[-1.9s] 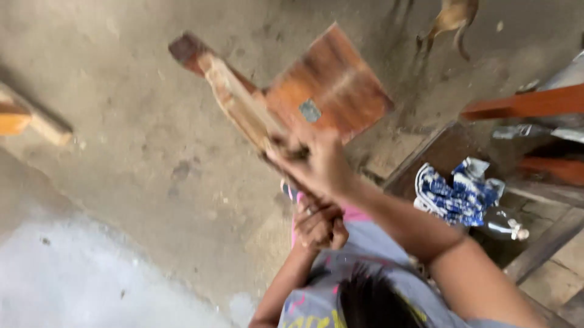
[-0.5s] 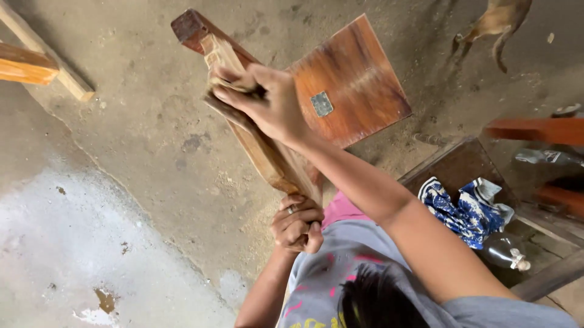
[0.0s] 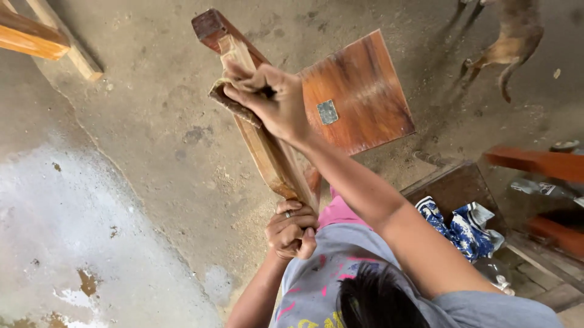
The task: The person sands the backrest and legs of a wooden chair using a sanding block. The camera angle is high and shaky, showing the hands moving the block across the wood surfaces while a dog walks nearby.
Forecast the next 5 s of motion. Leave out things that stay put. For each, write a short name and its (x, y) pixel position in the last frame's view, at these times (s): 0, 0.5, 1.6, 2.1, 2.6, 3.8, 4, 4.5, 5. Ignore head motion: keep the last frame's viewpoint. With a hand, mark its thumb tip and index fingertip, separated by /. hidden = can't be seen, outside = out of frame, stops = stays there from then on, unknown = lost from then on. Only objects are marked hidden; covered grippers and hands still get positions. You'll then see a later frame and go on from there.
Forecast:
wooden chair: (308, 118) (302, 118) (244, 123) (239, 107) (254, 95) (256, 86) (256, 90) (257, 96) (248, 111)
folded brown sandpaper: (237, 98) (251, 123) (240, 117) (219, 90) (234, 126) (226, 110) (237, 145) (221, 103) (226, 91)
left hand: (309, 226)/(302, 239) (309, 234)/(299, 247) (299, 190)/(248, 146) (303, 190)/(251, 142) (304, 189)/(257, 147) (303, 201)/(254, 149) (304, 202)/(258, 148) (310, 202)/(265, 151) (294, 191)/(245, 138)
right hand: (235, 98)/(250, 103) (235, 124)/(251, 129) (226, 114)/(245, 113) (210, 93)/(226, 103) (222, 122)/(232, 126) (210, 110)/(223, 118) (221, 139)/(232, 145) (211, 109)/(223, 112) (219, 91)/(231, 89)

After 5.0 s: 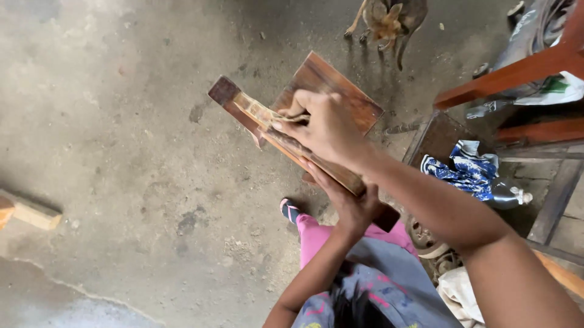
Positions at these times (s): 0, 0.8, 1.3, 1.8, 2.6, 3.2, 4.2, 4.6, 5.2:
wooden chair: (297, 141) (349, 142) (349, 142) (348, 106) (325, 110) (333, 114) (331, 110) (331, 110) (322, 105)
folded brown sandpaper: (288, 126) (381, 187) (381, 149) (285, 105) (274, 111) (277, 119) (274, 111) (274, 116) (259, 110)
left hand: (369, 187)/(307, 164) (391, 203)/(388, 203) (382, 178)/(367, 178) (340, 142)/(306, 162) (330, 146)/(309, 159) (330, 143)/(310, 158) (329, 144)/(309, 157) stops
right hand: (281, 129)/(292, 122) (389, 164)/(364, 163) (372, 172)/(366, 155) (292, 113)/(283, 113) (285, 114)/(277, 121) (283, 117)/(275, 124) (284, 124)/(280, 128) (281, 121)/(273, 123) (271, 110)/(255, 114)

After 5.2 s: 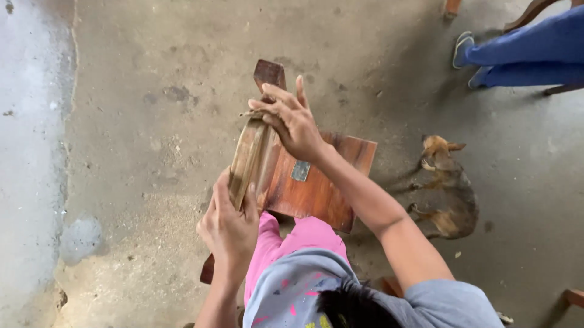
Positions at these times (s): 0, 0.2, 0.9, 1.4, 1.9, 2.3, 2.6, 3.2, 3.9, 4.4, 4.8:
wooden chair: (285, 169) (277, 180) (224, 180) (227, 183) (244, 121) (248, 100) (254, 93) (264, 89) (262, 87) (270, 94) (268, 93)
folded brown sandpaper: (257, 112) (252, 138) (242, 119) (222, 139) (230, 110) (240, 105) (247, 106) (245, 116) (241, 88) (234, 102) (239, 93)
left hand: (248, 189)/(229, 175) (250, 191)/(227, 175) (164, 158)/(185, 148) (227, 65)/(253, 68) (256, 55)/(281, 79) (252, 51)/(278, 78) (250, 47)/(278, 73) (252, 48)/(279, 75) (254, 49)/(283, 75) (257, 49)/(285, 77) (257, 44)/(284, 74)
right hand: (263, 123)/(251, 110) (259, 140)/(248, 133) (241, 129)/(245, 127) (217, 149)/(226, 144) (213, 112)/(228, 111) (238, 123)/(239, 115) (234, 126)/(239, 118) (242, 139)/(248, 116) (231, 94)/(236, 102) (221, 103)/(225, 103) (233, 106)/(233, 102)

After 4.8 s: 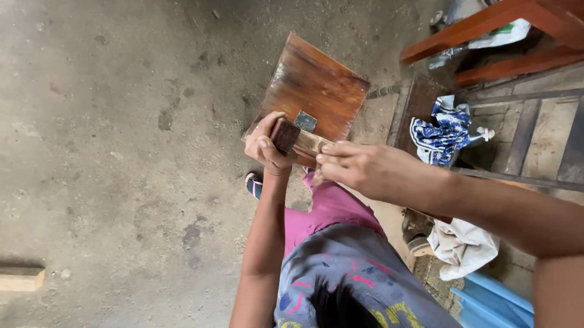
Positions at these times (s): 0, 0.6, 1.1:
wooden chair: (312, 138) (328, 140) (361, 154)
folded brown sandpaper: (323, 168) (372, 180) (431, 201)
left hand: (260, 141)/(286, 117) (265, 140)/(289, 117) (272, 145)/(289, 123)
right hand: (343, 176)/(331, 175) (388, 188)/(366, 184) (447, 210)/(433, 204)

